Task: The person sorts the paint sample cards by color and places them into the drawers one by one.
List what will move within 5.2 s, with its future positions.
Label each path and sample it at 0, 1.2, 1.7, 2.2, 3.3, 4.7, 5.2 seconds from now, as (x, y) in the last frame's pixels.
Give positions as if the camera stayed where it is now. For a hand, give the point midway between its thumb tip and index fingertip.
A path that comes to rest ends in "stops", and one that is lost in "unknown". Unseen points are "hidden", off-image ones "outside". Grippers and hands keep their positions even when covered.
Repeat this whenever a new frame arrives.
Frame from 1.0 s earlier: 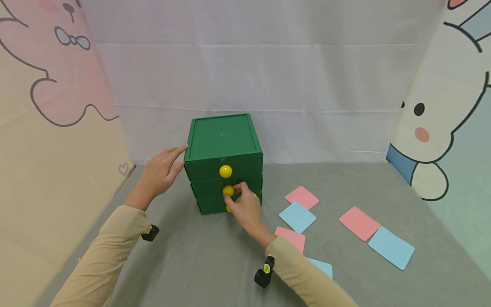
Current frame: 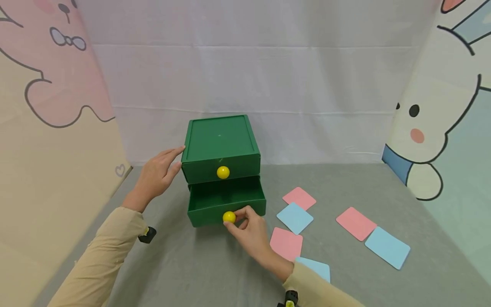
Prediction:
light blue paint sample card: (313, 273) (313, 273) (313, 273) (313, 273) (312, 279) (264, 198) (241, 198)
right hand: (227, 220) (229, 239) (266, 240) (310, 265) (315, 269) (271, 185) (247, 185)

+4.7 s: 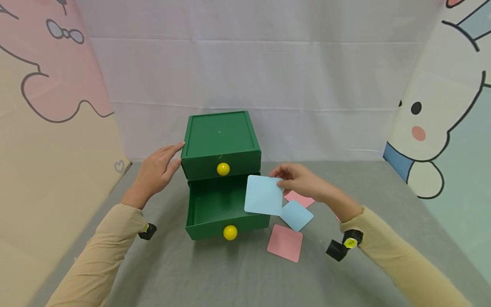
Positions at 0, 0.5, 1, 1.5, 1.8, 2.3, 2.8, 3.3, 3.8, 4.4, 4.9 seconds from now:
light blue paint sample card: (264, 195) (240, 195) (241, 203) (240, 208) (242, 211) stops
light blue paint sample card: (296, 216) (296, 216) (296, 216) (296, 216) (296, 216) (296, 216) (296, 216) (294, 216) (294, 217) (299, 203) (291, 173)
right hand: (272, 183) (247, 182) (244, 190) (249, 193) (252, 187) (280, 185) (298, 210) (297, 215) (303, 210) (310, 193) (303, 163)

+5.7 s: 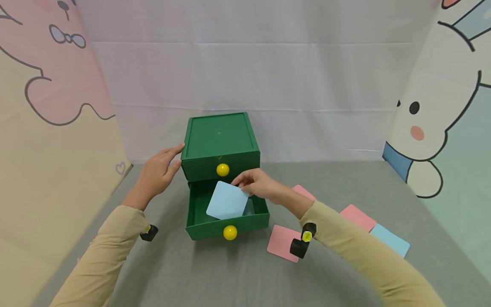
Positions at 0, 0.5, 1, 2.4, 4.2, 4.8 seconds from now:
light blue paint sample card: (228, 202) (226, 203) (223, 210) stops
light blue paint sample card: (391, 241) (391, 241) (391, 241) (391, 241) (386, 248) (359, 224)
right hand: (236, 187) (233, 190) (229, 198) (304, 189) (402, 240) (371, 213)

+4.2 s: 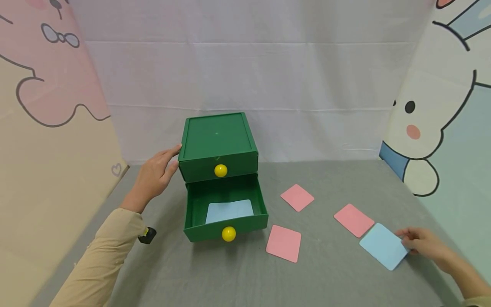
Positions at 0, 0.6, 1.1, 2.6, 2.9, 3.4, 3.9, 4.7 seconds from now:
light blue paint sample card: (384, 246) (358, 223) (322, 202) (215, 207) stops
right hand: (399, 238) (369, 212) (330, 190) (221, 193) (218, 198) (216, 201) (219, 196) (240, 210)

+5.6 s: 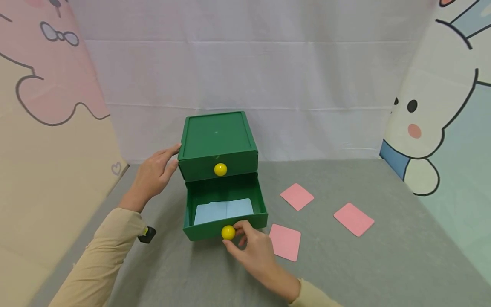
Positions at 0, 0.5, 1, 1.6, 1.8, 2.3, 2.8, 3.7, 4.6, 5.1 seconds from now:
green middle drawer with yellow knob: (225, 211) (225, 208) (224, 202) (222, 195) (222, 193) (222, 189) stops
right hand: (227, 236) (227, 231) (226, 220) (224, 206) (223, 201) (223, 194) (223, 192) (227, 206) (226, 210) (227, 221)

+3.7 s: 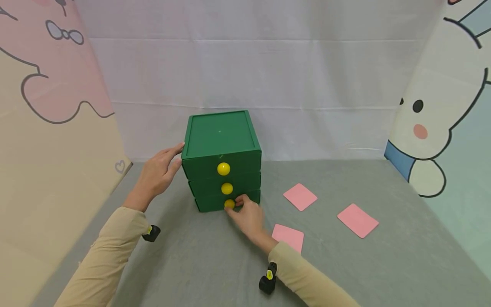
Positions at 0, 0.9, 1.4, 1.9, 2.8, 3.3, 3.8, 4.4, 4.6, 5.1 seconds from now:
green bottom drawer with yellow knob: (227, 201) (227, 202) (229, 210) (229, 218) (231, 225) stops
right hand: (229, 205) (228, 209) (230, 221) (230, 236) (232, 250) (234, 251) (260, 253) (290, 244) stops

